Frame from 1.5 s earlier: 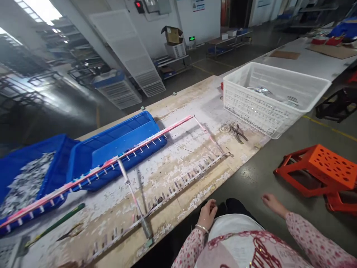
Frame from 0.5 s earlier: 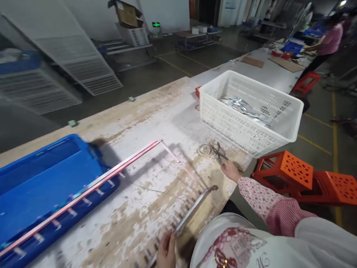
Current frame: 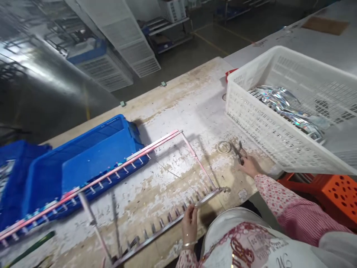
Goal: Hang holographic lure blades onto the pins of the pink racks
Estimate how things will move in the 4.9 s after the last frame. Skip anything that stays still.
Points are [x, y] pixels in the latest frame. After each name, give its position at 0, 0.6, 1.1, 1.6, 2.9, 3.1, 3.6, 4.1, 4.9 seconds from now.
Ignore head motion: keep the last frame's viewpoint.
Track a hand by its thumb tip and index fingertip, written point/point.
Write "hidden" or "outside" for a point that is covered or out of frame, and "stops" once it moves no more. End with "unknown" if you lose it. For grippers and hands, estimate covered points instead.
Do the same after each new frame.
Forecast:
pink rack with pins: [95, 225] [82, 226] [80, 224] [81, 224] [85, 225] [87, 225] [86, 226] [84, 227] [95, 225]
long-nose pliers: [237, 153] [187, 163] [180, 156] [168, 175] [172, 185] [174, 171] [172, 164] [167, 176] [163, 177]
left hand: [196, 208]/[195, 206] [170, 210]/[172, 205] [170, 211]/[172, 205] [170, 210]/[172, 205] [171, 212]/[174, 207] [172, 215]/[176, 208] [175, 219]/[178, 207] [171, 214]/[174, 207] [88, 228]/[90, 221]
right hand: [240, 163]/[240, 162] [186, 176]/[185, 173] [175, 168]/[177, 164] [159, 185]/[163, 185] [173, 193]/[169, 190] [169, 185]/[168, 180] [172, 175]/[172, 171] [156, 186]/[161, 186] [158, 192]/[158, 187]

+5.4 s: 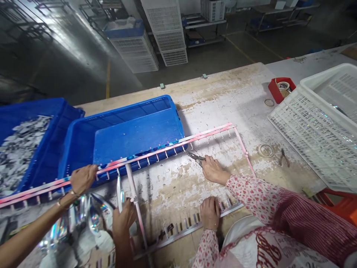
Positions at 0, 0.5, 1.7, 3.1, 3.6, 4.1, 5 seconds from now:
long-nose pliers: [197, 158] [192, 179] [191, 163] [180, 166] [180, 169] [182, 169] [174, 171]
left hand: [136, 199]/[140, 194] [213, 204]/[216, 198] [214, 204]/[215, 198] unknown
right hand: [206, 168]/[203, 166] [197, 192]/[195, 190] [199, 173]/[196, 169] [188, 177]/[186, 172] [182, 180]/[182, 179] [185, 181]/[182, 177] [178, 178]/[177, 180]

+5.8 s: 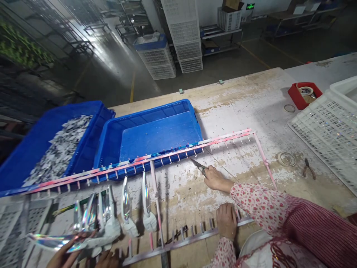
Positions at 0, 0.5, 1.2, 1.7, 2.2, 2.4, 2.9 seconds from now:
long-nose pliers: [200, 167] [200, 168] [199, 169] [203, 165] [200, 166] [199, 170] [200, 176]
left hand: [231, 210]/[232, 206] [230, 210]/[232, 205] [230, 209]/[232, 205] [230, 209]/[232, 204] [229, 210]/[232, 205] [224, 205]/[226, 203] [183, 188]/[177, 183]
right hand: [206, 179]/[205, 176] [206, 179]/[204, 176] [204, 181]/[201, 179] [211, 177]/[208, 174] [207, 178]/[205, 175] [201, 181]/[199, 180] [203, 190]/[198, 185]

